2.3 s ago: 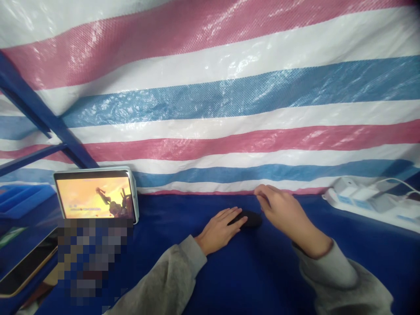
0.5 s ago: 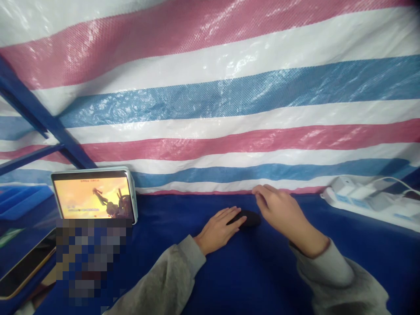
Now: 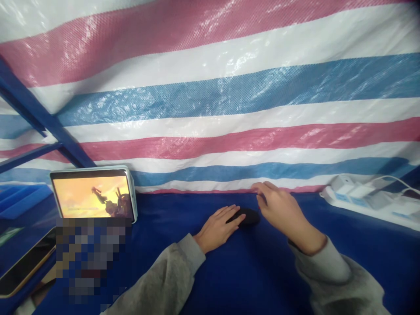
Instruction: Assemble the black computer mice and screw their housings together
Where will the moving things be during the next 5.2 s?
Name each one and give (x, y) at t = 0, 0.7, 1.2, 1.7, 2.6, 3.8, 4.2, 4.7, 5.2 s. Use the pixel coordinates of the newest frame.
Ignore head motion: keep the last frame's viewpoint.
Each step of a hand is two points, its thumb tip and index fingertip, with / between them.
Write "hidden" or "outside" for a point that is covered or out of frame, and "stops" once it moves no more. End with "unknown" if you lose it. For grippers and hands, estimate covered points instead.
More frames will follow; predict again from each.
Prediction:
small screwdriver with red collar: (262, 200) (267, 199) (263, 200) (263, 201) (263, 200) (266, 198) (258, 228) (247, 247) (244, 248)
black mouse top shell: hidden hidden hidden hidden hidden hidden (240, 211) (237, 213) (240, 223)
left hand: (237, 227)/(246, 216) (237, 227)/(246, 216) (237, 227)/(246, 216) (237, 227)/(246, 216) (238, 227)/(246, 216) (237, 227)/(246, 216) (234, 225)/(241, 209) (231, 213)/(234, 205) (234, 216)/(239, 212)
right hand: (261, 195)/(253, 191) (265, 194)/(255, 190) (258, 194)/(252, 195) (261, 195)/(255, 194) (261, 195)/(254, 192) (264, 192)/(256, 190) (258, 224)/(250, 217) (249, 246)/(242, 246) (247, 234)/(244, 212)

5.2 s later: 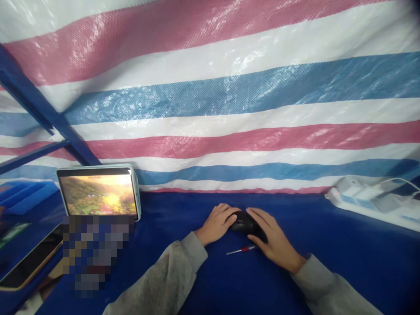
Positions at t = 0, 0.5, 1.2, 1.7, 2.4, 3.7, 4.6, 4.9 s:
black mouse top shell: (245, 223) (242, 223) (245, 214) (240, 208) stops
small green and brown circuit board: hidden hidden (243, 227) (243, 227) (243, 227) (247, 212) stops
left hand: (237, 215)/(242, 212) (241, 236)/(241, 208) (233, 212)/(236, 206) (227, 205)/(228, 204) (239, 227)/(237, 221) (242, 220)/(243, 205) stops
right hand: (251, 234)/(248, 212) (246, 229)/(242, 212) (252, 219)/(249, 206) (256, 214)/(250, 202) (262, 214)/(255, 209) (254, 219)/(255, 207) stops

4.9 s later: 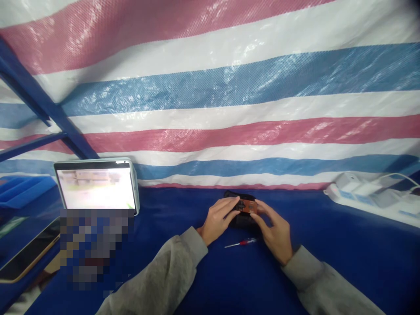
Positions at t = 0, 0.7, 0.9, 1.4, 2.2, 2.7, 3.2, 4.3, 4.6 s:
black mouse base: (243, 223) (243, 223) (243, 223) (243, 223) (243, 223) (243, 223) (246, 223) (247, 235) (244, 234)
black mouse top shell: (239, 196) (239, 196) (239, 196) (239, 196) (239, 196) (239, 196) (239, 196) (246, 201) (238, 204)
small green and brown circuit board: (246, 207) (246, 207) (246, 206) (247, 207) (248, 209) (247, 213) (244, 220) (240, 231) (240, 231)
left hand: (239, 213)/(242, 199) (238, 210)/(242, 205) (241, 213)/(240, 199) (240, 214)/(240, 201) (244, 220)/(244, 203) (241, 218)/(242, 208) (239, 223)/(239, 216) (239, 233)/(239, 226) (231, 225)/(229, 216)
right hand: (254, 213)/(256, 201) (255, 211)/(254, 216) (256, 211)/(256, 222) (253, 214)/(254, 199) (254, 215)/(252, 208) (256, 215)/(257, 227) (261, 211)/(256, 218) (265, 212)/(266, 209) (264, 212)/(263, 214)

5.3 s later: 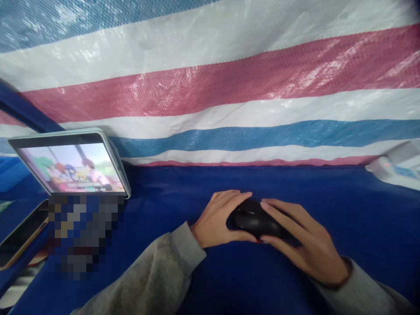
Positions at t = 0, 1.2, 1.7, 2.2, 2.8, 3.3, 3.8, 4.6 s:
small screwdriver with red collar: (263, 241) (263, 241) (263, 241) (263, 241) (263, 241) (274, 243) (270, 207) (270, 209)
black mouse base: hidden hidden hidden (260, 216) (253, 215) stops
left hand: (259, 243)/(253, 195) (246, 232)/(252, 196) (246, 232)/(253, 197) (245, 216)/(244, 193) (252, 226)/(253, 203) (233, 196)/(246, 194) (232, 198)/(236, 191) (236, 199)/(235, 196)
right hand: (265, 233)/(263, 205) (266, 229)/(255, 208) (265, 230)/(254, 209) (272, 222)/(263, 200) (280, 247)/(292, 239) (288, 245)/(289, 247) (288, 217)/(287, 212) (290, 218)/(289, 212)

